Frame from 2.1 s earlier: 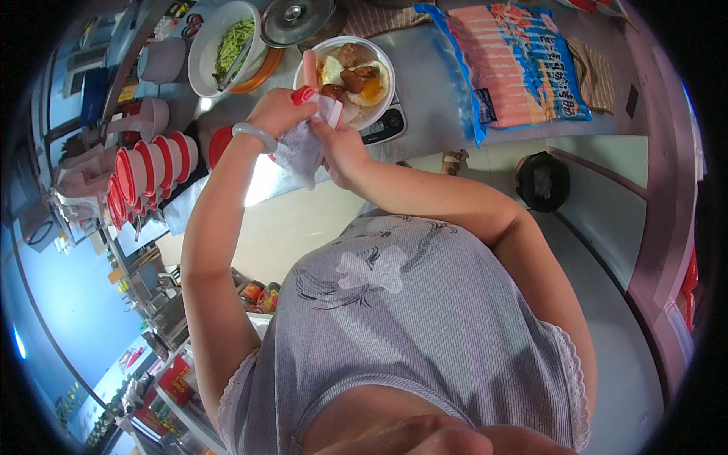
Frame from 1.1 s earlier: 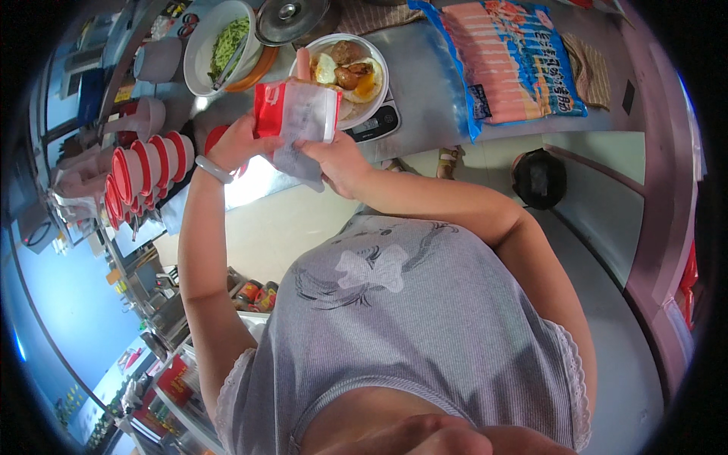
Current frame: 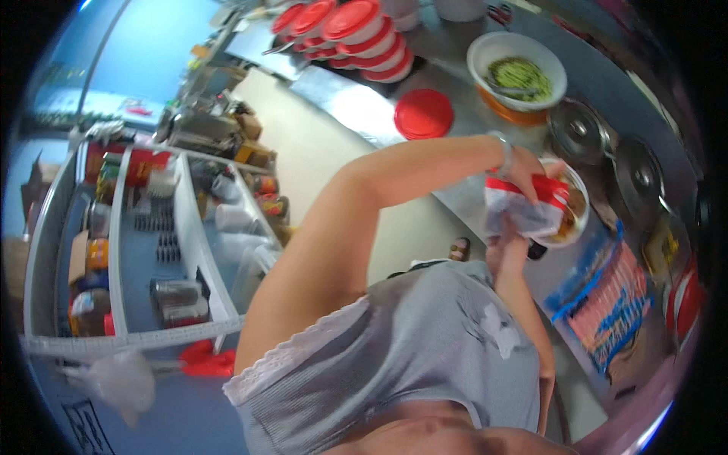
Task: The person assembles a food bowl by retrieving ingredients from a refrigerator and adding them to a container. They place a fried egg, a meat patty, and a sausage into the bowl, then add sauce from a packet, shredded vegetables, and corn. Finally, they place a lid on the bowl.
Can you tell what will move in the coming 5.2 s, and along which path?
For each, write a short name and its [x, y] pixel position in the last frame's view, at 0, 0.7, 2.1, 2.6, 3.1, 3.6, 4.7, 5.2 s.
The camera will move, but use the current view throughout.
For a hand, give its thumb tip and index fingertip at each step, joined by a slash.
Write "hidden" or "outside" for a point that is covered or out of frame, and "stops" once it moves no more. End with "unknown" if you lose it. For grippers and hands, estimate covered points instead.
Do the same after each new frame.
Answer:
red and white food packet: [524, 207] [528, 193] [502, 203] [500, 201] [496, 199] [509, 179] [513, 164] [508, 180]
left hand: [530, 205]/[530, 183] [512, 198]/[534, 182] [527, 199]/[523, 185] [523, 193]/[514, 183] [514, 192]/[510, 179] [510, 180]/[515, 163] [530, 162]/[523, 147] [505, 169]/[505, 157]
right hand: [500, 212]/[508, 202] [521, 208]/[533, 198] [515, 205]/[511, 198] [510, 204]/[509, 195] [495, 204]/[504, 193] [504, 185]/[511, 177] [505, 172]/[511, 159] [505, 198]/[505, 186]

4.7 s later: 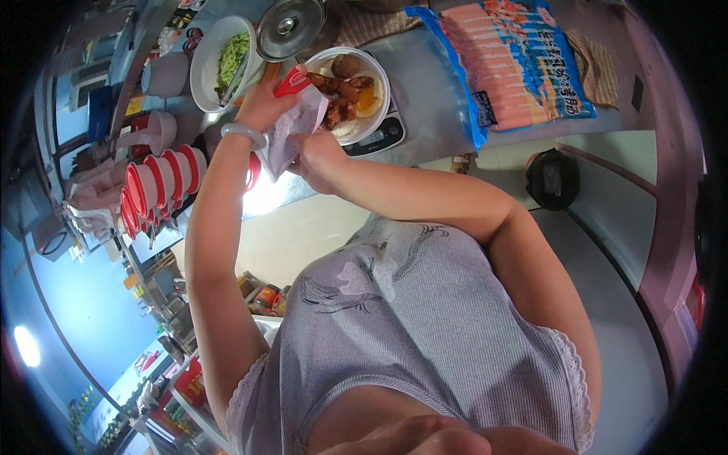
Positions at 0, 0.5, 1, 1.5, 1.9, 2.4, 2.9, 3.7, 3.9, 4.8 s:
red and white food packet: [292, 118] [298, 137] [300, 128] [314, 130] [313, 138] [321, 136] [318, 134] [312, 142] [311, 146] [312, 127]
left hand: [298, 98]/[289, 93] [283, 138]/[281, 125] [280, 154]/[278, 139] [291, 165]/[282, 136] [291, 167]/[292, 146] [304, 171]/[313, 172] [294, 166]/[304, 170] [296, 180]/[303, 192] [297, 180]/[303, 195] [322, 170]/[330, 180]
right hand: [288, 137]/[285, 120] [309, 153]/[304, 142] [314, 149]/[312, 132] [316, 130]/[311, 124] [315, 125]/[310, 122] [316, 130]/[310, 125] [289, 157]/[272, 168] [314, 117]/[296, 128] [317, 110]/[302, 124] [307, 158]/[316, 135]

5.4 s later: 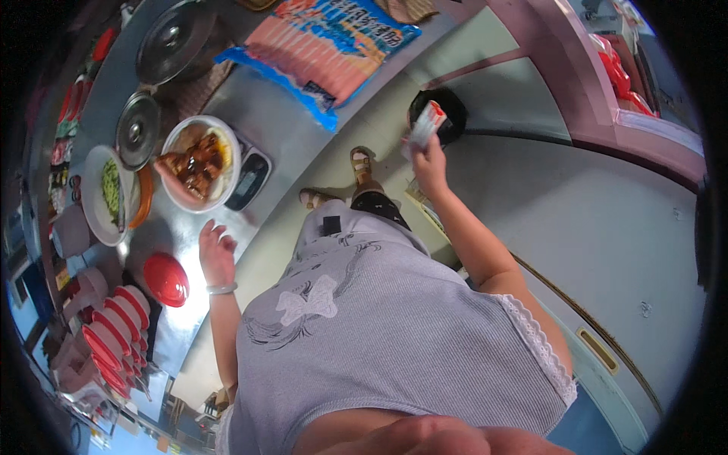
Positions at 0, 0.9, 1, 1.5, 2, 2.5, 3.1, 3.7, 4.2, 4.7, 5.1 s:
white takeaway bowl of food: [200, 164] [198, 166] [198, 166] [169, 241] [166, 232] [161, 231] [164, 225] [155, 232] [155, 232] [156, 230] [158, 227]
metal tongs: [121, 205] [121, 205] [121, 205] [121, 205] [130, 194] [121, 170] [125, 169] [116, 169] [149, 205] [161, 216] [154, 216]
portion of shredded cucumber: hidden hidden hidden hidden hidden hidden [147, 157] [132, 159] [187, 203] stops
left hand: [212, 234]/[211, 221] [207, 213]/[207, 205] [209, 207]/[209, 201] [186, 258]/[188, 253] [180, 252]/[181, 246] [168, 247]/[171, 242] [168, 240]/[169, 234] [158, 264]/[154, 258] [163, 274]/[158, 269] [167, 261]/[159, 249] [170, 259]/[162, 246]
right hand: [413, 147]/[415, 132] [380, 122]/[377, 128] [327, 129]/[324, 134] [139, 176]/[133, 169] [137, 197]/[137, 178] [130, 164]/[121, 147] [128, 160]/[122, 157] [125, 161]/[121, 153] [163, 195]/[150, 189] [170, 194]/[157, 195] [166, 198]/[154, 198]

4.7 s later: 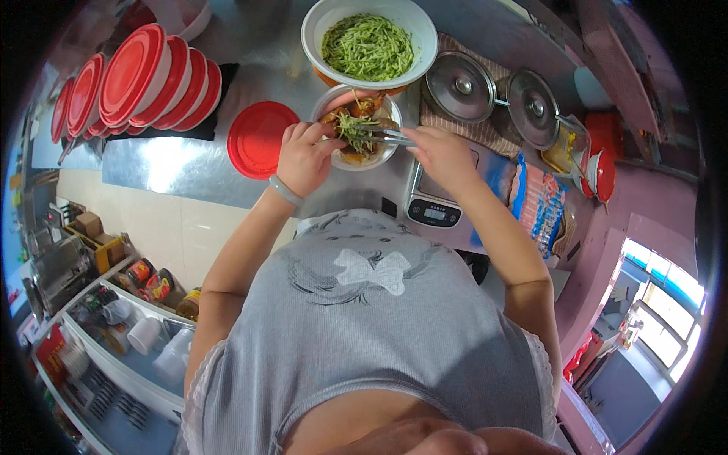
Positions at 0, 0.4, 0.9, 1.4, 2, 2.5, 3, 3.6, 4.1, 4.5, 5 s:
white takeaway bowl of food: [356, 127] [356, 126] [357, 130] [347, 135] [370, 150] [422, 169] [463, 173] stops
metal tongs: [384, 136] [387, 131] [383, 50] [389, 56] stops
digital kitchen scale: [435, 200] [435, 200] [435, 200] [438, 181] [450, 181] [570, 234] [579, 235] stops
blue bag of sausages: [532, 205] [532, 205] [532, 205] [532, 205] [532, 205] [532, 205] [532, 205] [549, 213] stops
single pink sausage: [347, 99] [347, 99] [347, 99] [347, 99] [347, 99] [347, 99] [347, 99] [347, 99] [438, 140] [442, 141] [443, 143]
portion of shredded cucumber: [356, 132] [357, 131] [473, 176] stops
left hand: [325, 154]/[342, 143] [329, 157]/[346, 145] [303, 132]/[304, 111] [310, 153]/[311, 148] [330, 169]/[328, 165] [386, 187]/[385, 181] [436, 181]/[431, 178] [431, 176]/[427, 172] stops
right hand: [417, 148]/[410, 130] [418, 148]/[411, 130] [403, 65]/[409, 40] [465, 189]/[473, 178] [466, 190]/[473, 183] [581, 247]/[584, 246] [536, 225]/[542, 211] [521, 228]/[525, 207] [500, 150]/[495, 139] [498, 149]/[493, 142] [499, 146]/[494, 145]

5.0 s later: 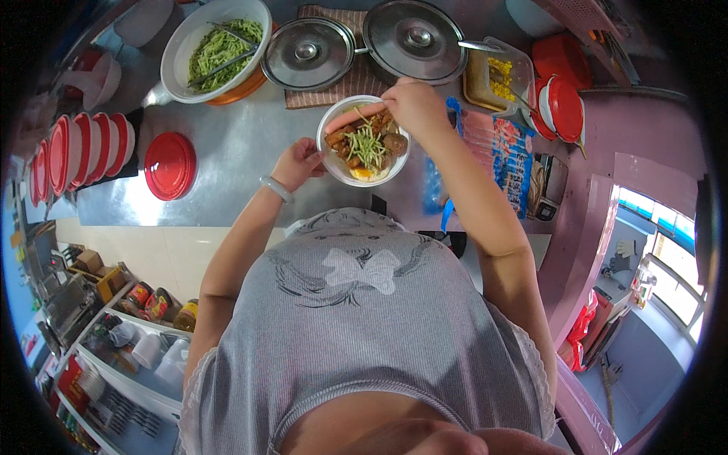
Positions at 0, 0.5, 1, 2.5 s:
white takeaway bowl of food: [364, 141] [363, 140] [362, 140] [383, 138]
left hand: [322, 152]/[322, 150] [320, 151]/[321, 149] [319, 151]/[319, 149] [354, 90]/[360, 73]
right hand: [390, 100]/[387, 101] [404, 115]/[400, 112] [399, 120]/[393, 115] [483, 92]/[499, 82]

